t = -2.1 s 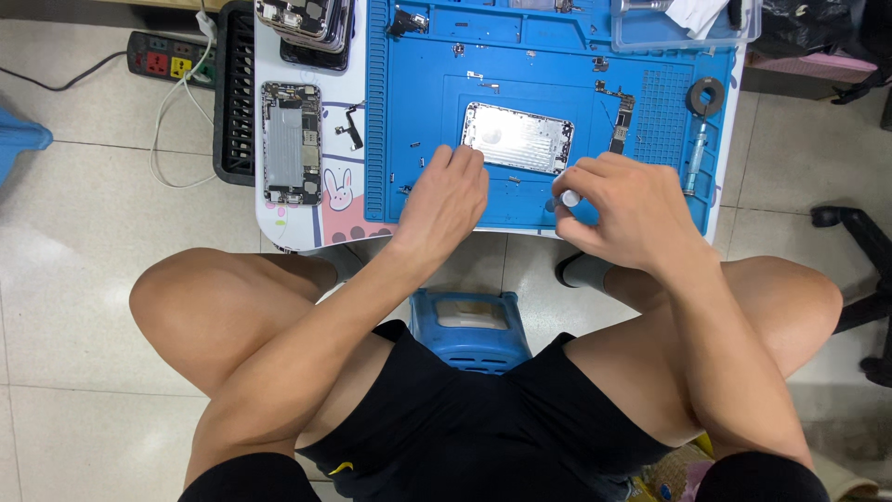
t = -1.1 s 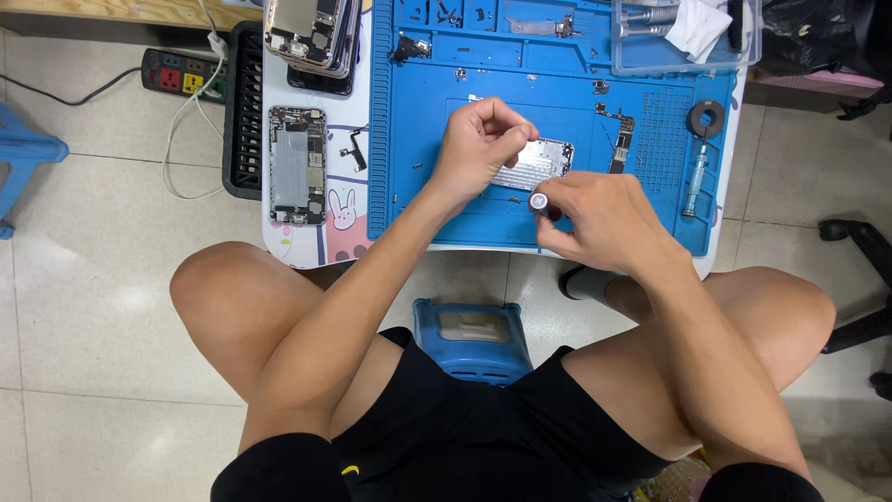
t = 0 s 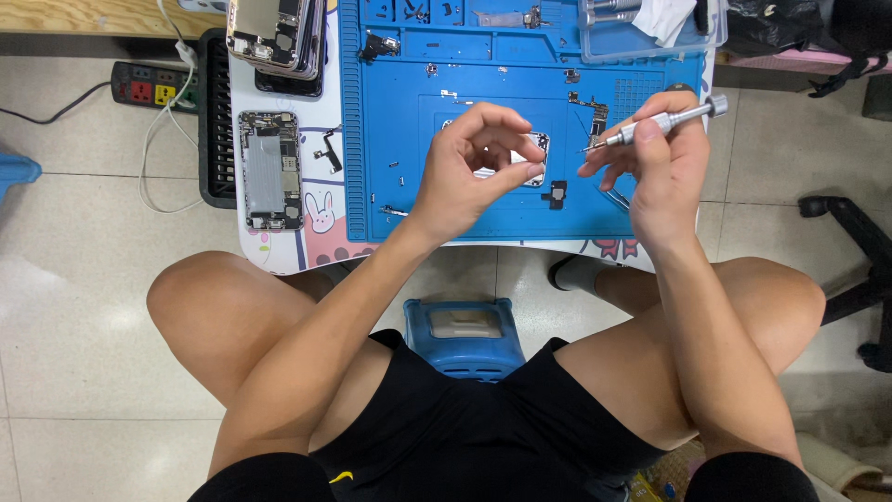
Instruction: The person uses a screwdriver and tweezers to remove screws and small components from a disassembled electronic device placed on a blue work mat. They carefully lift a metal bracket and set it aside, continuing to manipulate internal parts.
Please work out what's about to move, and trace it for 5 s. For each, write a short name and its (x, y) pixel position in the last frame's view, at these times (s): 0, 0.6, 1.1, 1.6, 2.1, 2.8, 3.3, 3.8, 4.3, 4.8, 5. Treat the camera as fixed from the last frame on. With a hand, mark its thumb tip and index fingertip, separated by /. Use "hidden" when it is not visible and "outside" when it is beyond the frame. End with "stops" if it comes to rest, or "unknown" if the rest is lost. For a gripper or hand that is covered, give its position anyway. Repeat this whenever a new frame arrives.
silver precision screwdriver: (655, 125) (650, 141) (620, 148) (617, 149) (612, 149) (608, 145) (608, 143) (608, 139) (608, 139) (607, 149) (604, 153)
left hand: (543, 165)/(528, 132) (538, 167)/(511, 131) (536, 162)/(510, 135) (535, 165)/(513, 137) (533, 163)/(510, 138) (535, 161)/(513, 129) (535, 161)/(515, 121) (534, 158)/(516, 111) (533, 166)/(516, 118) (520, 189)/(531, 145) (516, 189)/(529, 153)
right hand: (642, 121)/(640, 120) (620, 136)/(623, 130) (582, 145)/(588, 141) (580, 147)/(584, 142) (577, 148)/(583, 144) (577, 141)/(578, 138) (576, 139)/(579, 137) (573, 136)/(578, 133) (574, 135)/(581, 131) (576, 147)/(582, 146) (573, 153)/(578, 152)

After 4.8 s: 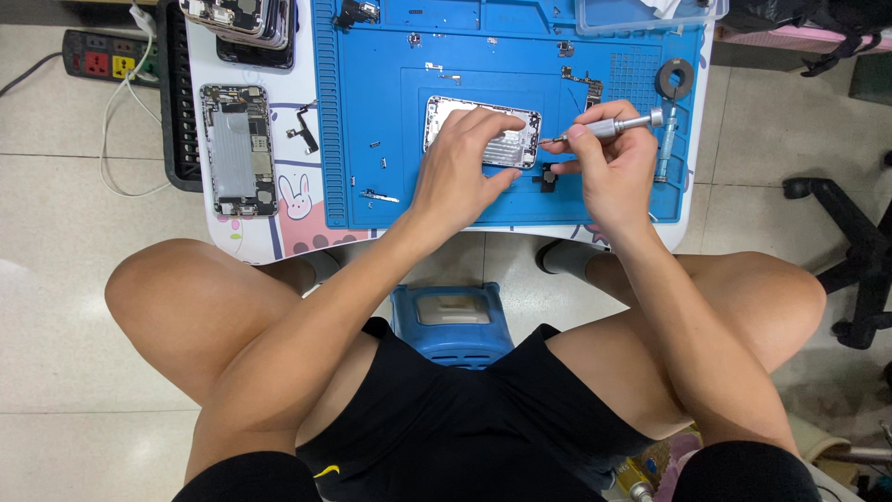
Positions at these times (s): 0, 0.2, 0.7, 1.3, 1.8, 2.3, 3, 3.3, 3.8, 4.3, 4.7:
silver precision screwdriver: (605, 128) (601, 133) (589, 136) (581, 138) (577, 139) (569, 145) (564, 140) (565, 146) (554, 143) hidden hidden
left hand: (512, 172)/(524, 124) (507, 172)/(521, 132) (504, 166)/(515, 149) (498, 162)/(509, 166) (496, 160)/(508, 167) (514, 156)/(515, 145) stops
right hand: (572, 127)/(578, 125) (569, 133)/(573, 132) (556, 141)/(562, 137) (551, 145)/(558, 141) (549, 145)/(555, 140) (535, 152)/(541, 140) (540, 146)/(558, 127) (550, 138)/(560, 139) (548, 136)/(554, 135) (555, 131)/(551, 143) (549, 129)/(544, 135)

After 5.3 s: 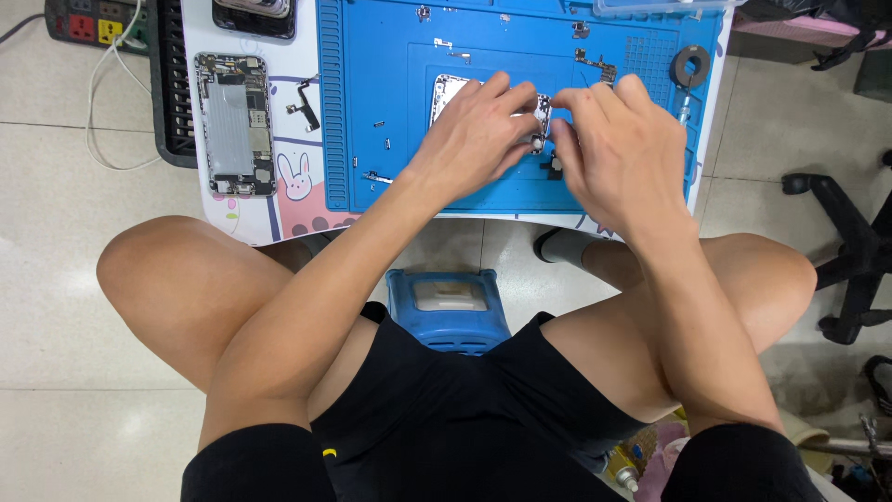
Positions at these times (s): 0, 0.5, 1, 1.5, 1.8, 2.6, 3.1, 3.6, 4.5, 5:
silver precision screwdriver: hidden hidden hidden hidden hidden hidden hidden (572, 134) (582, 143) (674, 133)
right hand: (558, 117)/(561, 106) (569, 118)/(563, 116) (565, 117)/(567, 106) (560, 127)/(567, 134) (560, 122)/(583, 133) (553, 127)/(571, 121) (556, 130)/(565, 108) (556, 124)/(561, 103) (558, 143)/(570, 115) (663, 123)/(663, 112)

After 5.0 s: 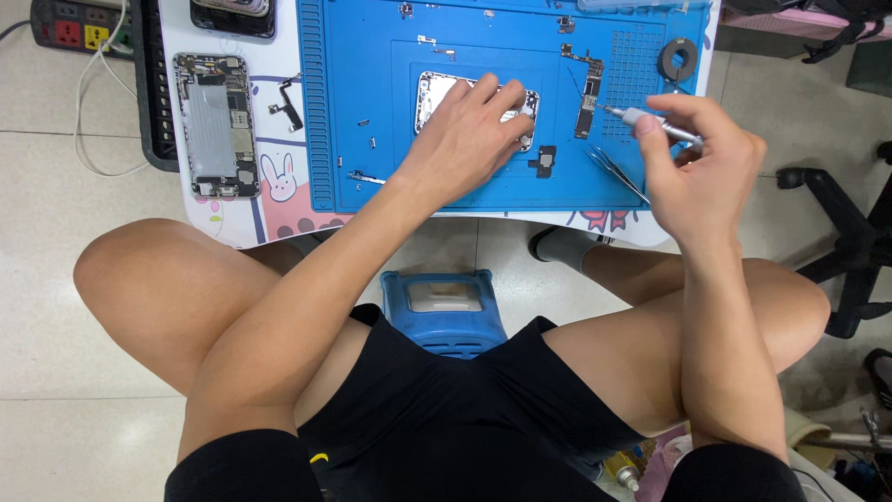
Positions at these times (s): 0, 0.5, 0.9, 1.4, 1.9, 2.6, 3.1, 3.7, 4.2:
silver precision screwdriver: (655, 125) (720, 94) (676, 107) (660, 104) (661, 103) hidden hidden (656, 102) (656, 102)
black flex cable assembly with metal connectors: outside outside outside outside outside outside outside (540, 105) (538, 93)
left hand: (516, 135)/(518, 126) (519, 140)/(520, 129) (518, 133)/(523, 132) (503, 138)/(524, 130) (482, 111)/(477, 103) (362, 9)/outside outside (523, 96)/(541, 110) (481, 138)/(486, 125)
right hand: (646, 116)/(646, 105) (716, 107)/(731, 72) (668, 108)/(673, 88) (649, 108)/(665, 94) (642, 97)/(659, 80) (587, 94)/(591, 108) (575, 88)/(580, 98) (554, 104)/(542, 87) (554, 86)/(549, 78)

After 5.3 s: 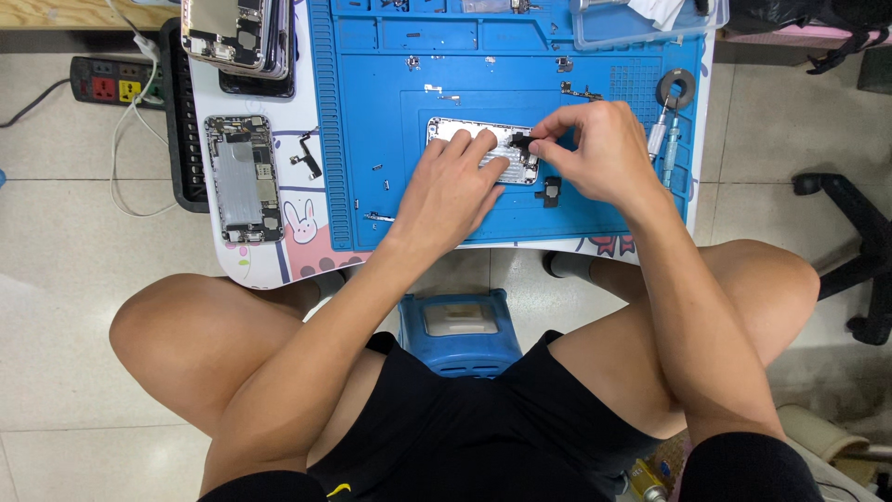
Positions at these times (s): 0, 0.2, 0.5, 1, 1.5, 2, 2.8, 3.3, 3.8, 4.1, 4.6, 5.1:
left hand: (498, 185)/(501, 168) (497, 185)/(500, 167) (498, 190)/(496, 166) (498, 189)/(497, 165) (500, 191)/(497, 165) (509, 194)/(512, 159) (525, 203)/(528, 153) (524, 204)/(529, 155) (527, 206)/(527, 153) (527, 205)/(524, 153) (524, 202)/(518, 155) (520, 200)/(516, 157)
right hand: (541, 142)/(537, 137) (540, 140)/(535, 135) (532, 138)/(531, 134) (540, 141)/(535, 139) (541, 143)/(534, 141) (539, 144)/(533, 141) (541, 133)/(541, 128) (536, 149)/(543, 141) (537, 151)/(545, 147) (543, 149)/(547, 153) (540, 149)/(535, 130) (538, 147)/(541, 140)

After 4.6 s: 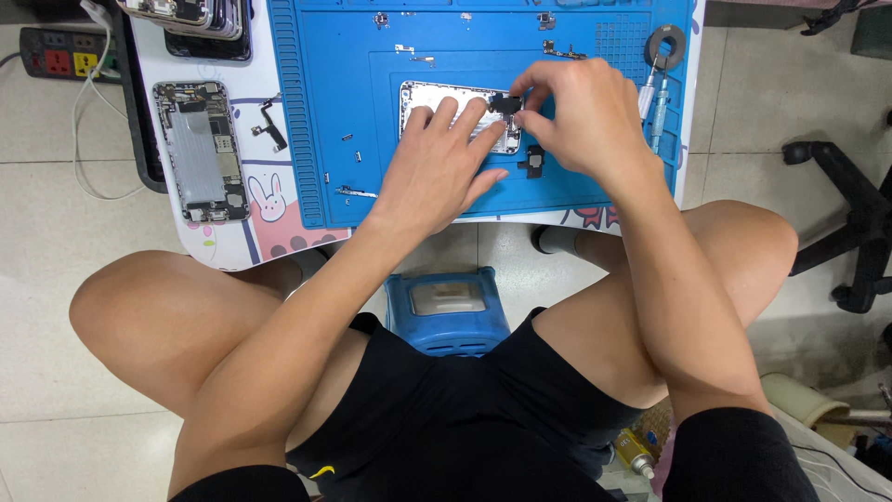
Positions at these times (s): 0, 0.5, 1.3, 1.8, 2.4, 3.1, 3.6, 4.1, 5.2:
right hand: (521, 114)/(516, 93) (519, 112)/(522, 104) (516, 113)/(519, 107) (512, 116)/(524, 112) (513, 109)/(524, 106) (522, 114)/(531, 112) (528, 116)/(527, 113) (524, 120)/(527, 112) (589, 161)/(607, 152)

